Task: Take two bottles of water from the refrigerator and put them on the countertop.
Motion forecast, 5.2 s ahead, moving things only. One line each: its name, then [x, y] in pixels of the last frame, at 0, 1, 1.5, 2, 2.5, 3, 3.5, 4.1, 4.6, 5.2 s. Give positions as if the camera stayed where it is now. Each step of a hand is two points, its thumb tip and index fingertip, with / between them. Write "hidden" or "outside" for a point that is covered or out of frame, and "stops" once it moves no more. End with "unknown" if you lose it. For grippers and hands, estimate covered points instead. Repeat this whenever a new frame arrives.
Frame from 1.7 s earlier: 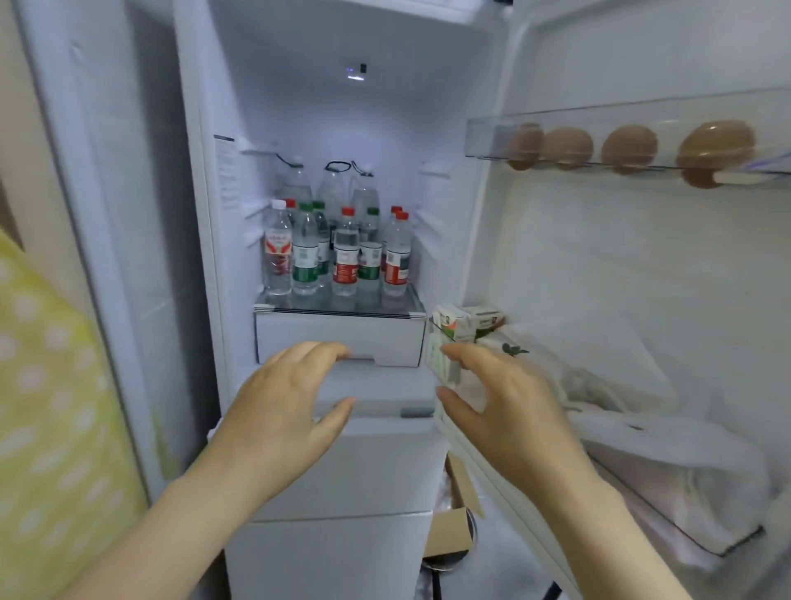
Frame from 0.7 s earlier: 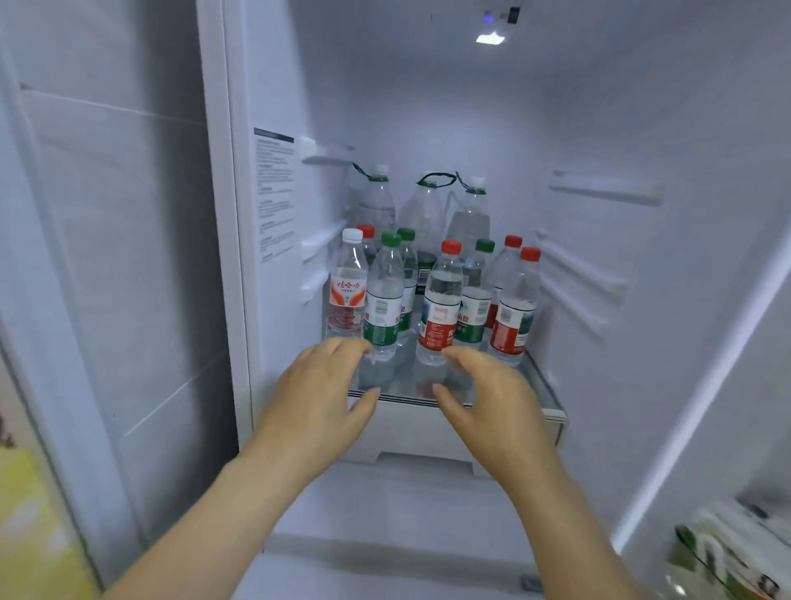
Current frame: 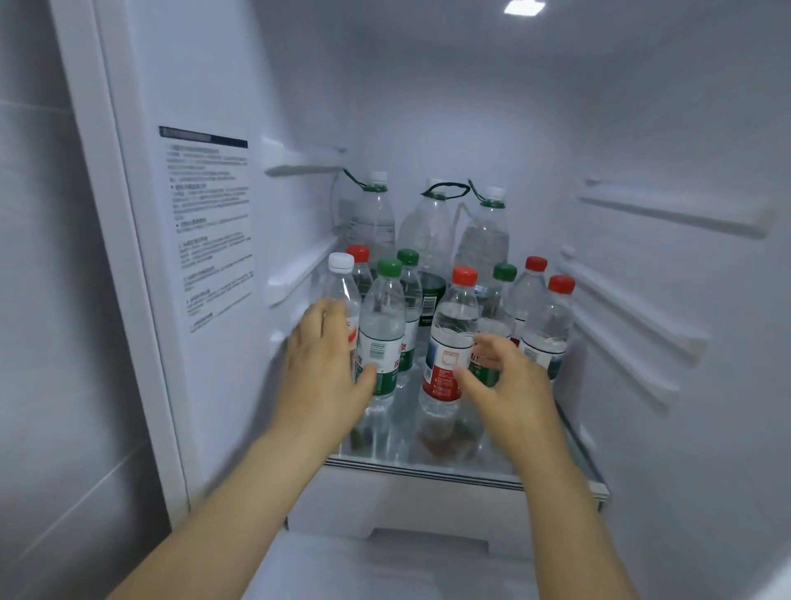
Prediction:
white-capped water bottle with red label: [342, 309] [347, 325] [354, 346] [360, 389] [381, 445] [450, 593] hidden hidden hidden hidden
red-capped water bottle: [450, 343] [454, 343] [452, 348] [456, 391] [496, 458] outside hidden hidden hidden hidden
left hand: [372, 361]/[349, 302] [370, 320]/[320, 260] [373, 351]/[346, 293] [403, 382]/[361, 325] [422, 462]/[395, 376] outside/[460, 587] unknown
right hand: [454, 368]/[470, 332] [439, 325]/[470, 282] [437, 357]/[459, 313] [434, 384]/[461, 345] [472, 473]/[511, 422] outside unknown

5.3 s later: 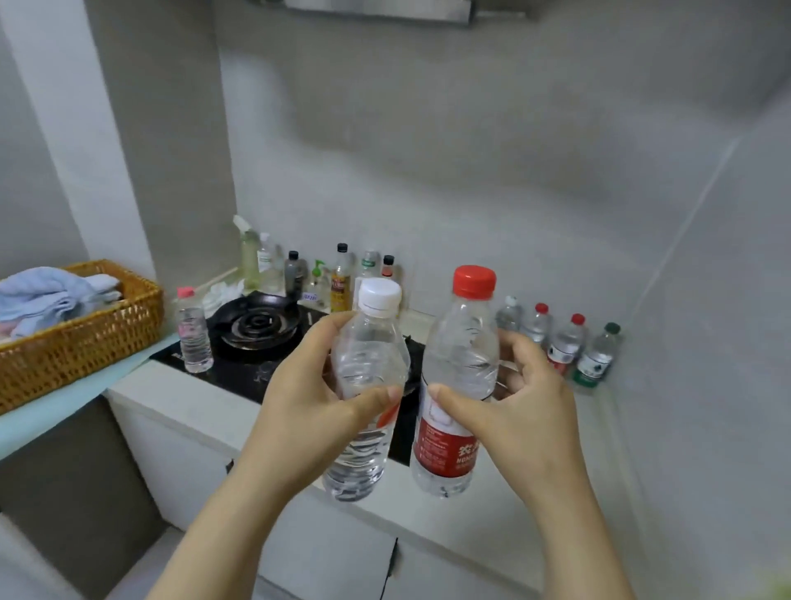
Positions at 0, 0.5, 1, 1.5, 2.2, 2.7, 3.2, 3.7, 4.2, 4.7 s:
white-capped water bottle with red label: [368, 388] [507, 360] [503, 321] [523, 334] [554, 346] [552, 350] [565, 345] [574, 347] [576, 355] [575, 347]
red-capped water bottle: [457, 382] [578, 370] [570, 348] [582, 353] [602, 366] [602, 366] [603, 369] [603, 370] [603, 370] [605, 363]
left hand: [395, 396]/[376, 324] [530, 365]/[517, 316] [517, 331]/[515, 293] [535, 342]/[533, 310] [561, 354]/[559, 325] [559, 358]/[558, 331] [573, 355]/[569, 331] [582, 356]/[575, 335] [585, 363]/[575, 340] [570, 358]/[567, 335]
right hand: [432, 395]/[469, 339] [557, 378]/[587, 340] [553, 355]/[577, 332] [568, 356]/[589, 340] [589, 367]/[604, 362] [593, 368]/[604, 360] [594, 371]/[609, 363] [595, 371]/[612, 360] [593, 373]/[613, 362] [604, 379]/[610, 370]

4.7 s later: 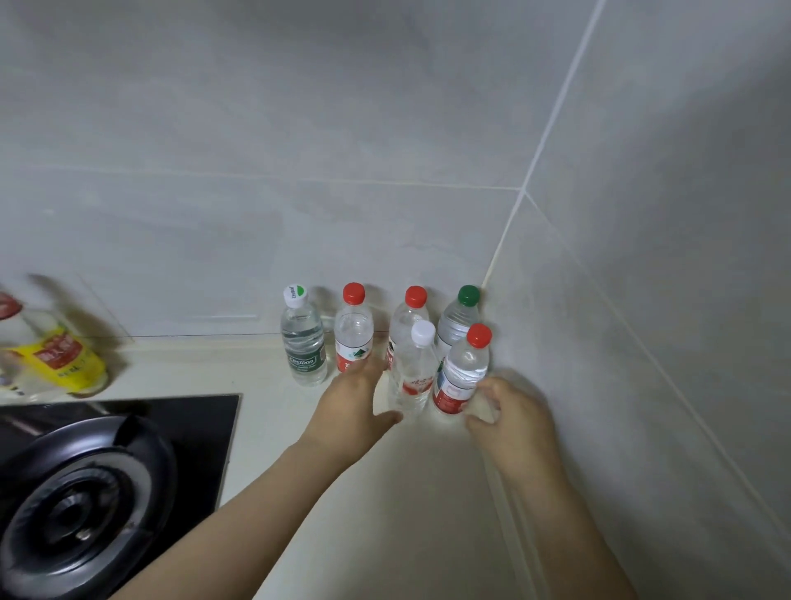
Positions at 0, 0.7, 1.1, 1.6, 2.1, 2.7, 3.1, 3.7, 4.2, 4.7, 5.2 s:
left hand: [404, 412]/[393, 354] outside unknown
right hand: [465, 418]/[471, 390] [94, 569]/[84, 480] outside unknown

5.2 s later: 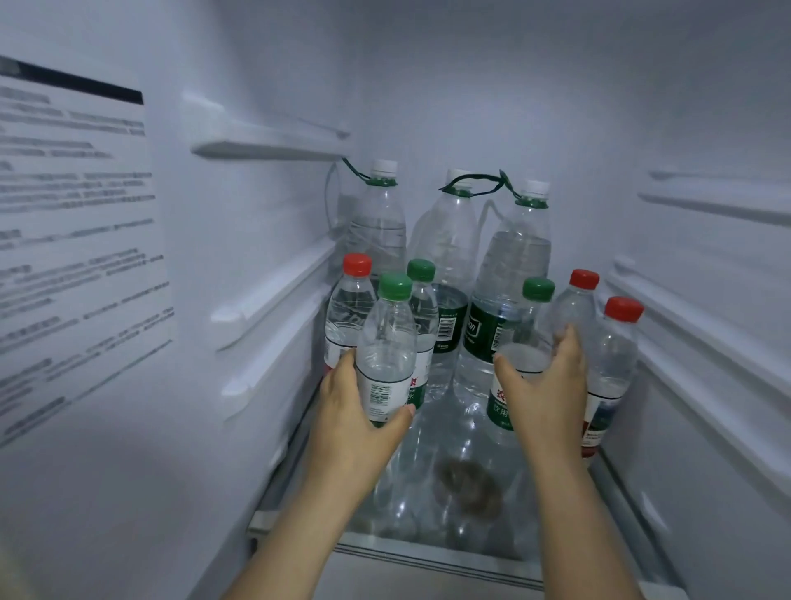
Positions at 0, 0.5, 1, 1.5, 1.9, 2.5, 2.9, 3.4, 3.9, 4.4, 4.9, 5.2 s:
green-capped water bottle: [387, 361] [385, 362] [373, 394] [346, 523] outside hidden hidden hidden hidden hidden hidden hidden
green-capped water bottle: [520, 361] [494, 358] [488, 389] [501, 536] outside hidden hidden hidden hidden hidden hidden hidden
left hand: [412, 409]/[367, 345] [406, 408]/[373, 371] [404, 454]/[366, 397] outside/[318, 576] unknown
right hand: [495, 355]/[571, 320] [464, 380]/[500, 365] [455, 419]/[491, 392] outside/[496, 550] outside unknown

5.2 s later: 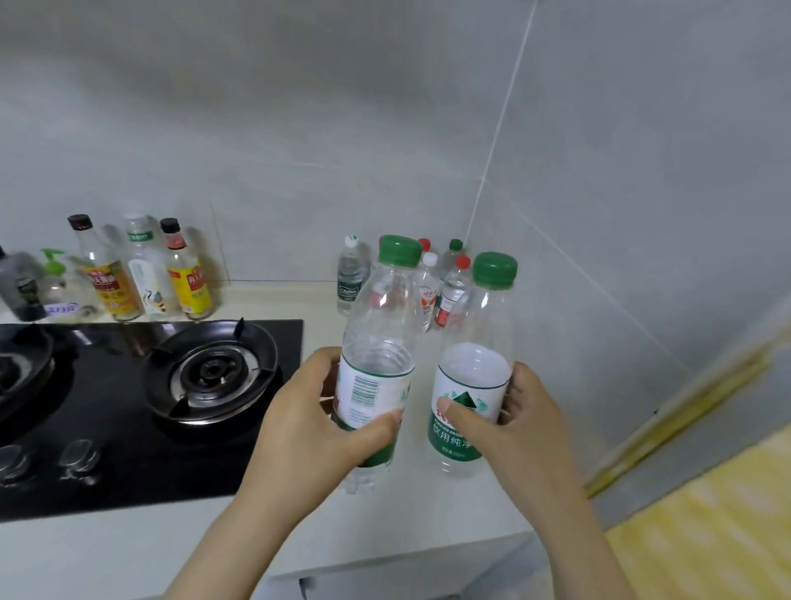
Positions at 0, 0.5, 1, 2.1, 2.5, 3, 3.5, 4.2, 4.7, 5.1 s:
green-capped water bottle: [378, 364] [386, 266] [364, 255] [357, 284] [357, 287] [359, 290] [359, 290] hidden hidden hidden
green-capped water bottle: [473, 364] [447, 270] [416, 271] [391, 288] [391, 289] [391, 281] [391, 281] hidden hidden hidden
left hand: [399, 419]/[372, 373] [398, 310]/[380, 281] [375, 288]/[358, 269] [367, 301]/[352, 291] [367, 305]/[350, 295] [355, 311]/[341, 297] [302, 299]/[292, 275] outside unknown
right hand: [436, 412]/[469, 380] [426, 302]/[445, 279] [398, 291]/[417, 275] [377, 302]/[395, 291] [378, 308]/[393, 301] [388, 315]/[397, 301] [346, 300]/[346, 281] outside unknown

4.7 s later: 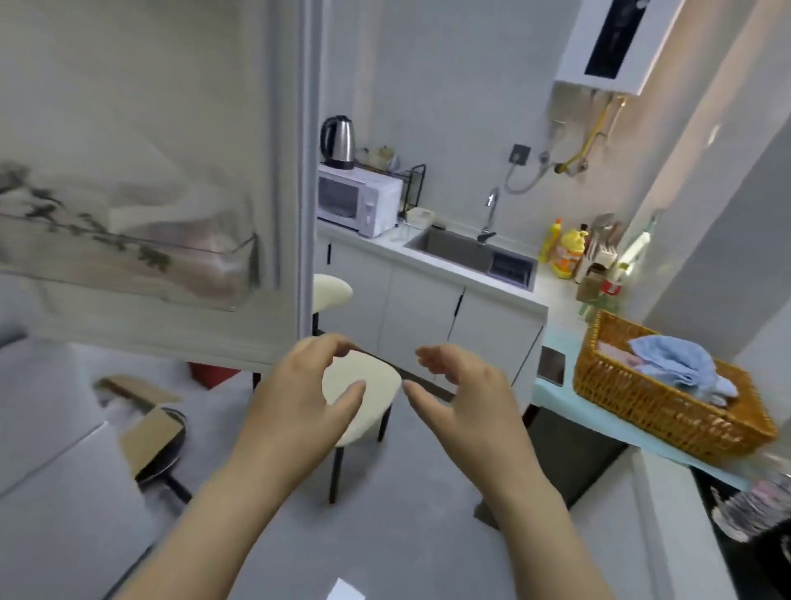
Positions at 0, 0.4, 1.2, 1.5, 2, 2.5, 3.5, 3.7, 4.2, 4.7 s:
left hand: [360, 383]/[357, 349] [127, 334]/[109, 299] outside outside outside outside outside outside outside outside
right hand: [403, 381]/[411, 349] [185, 318]/[186, 289] outside outside outside outside outside outside outside outside

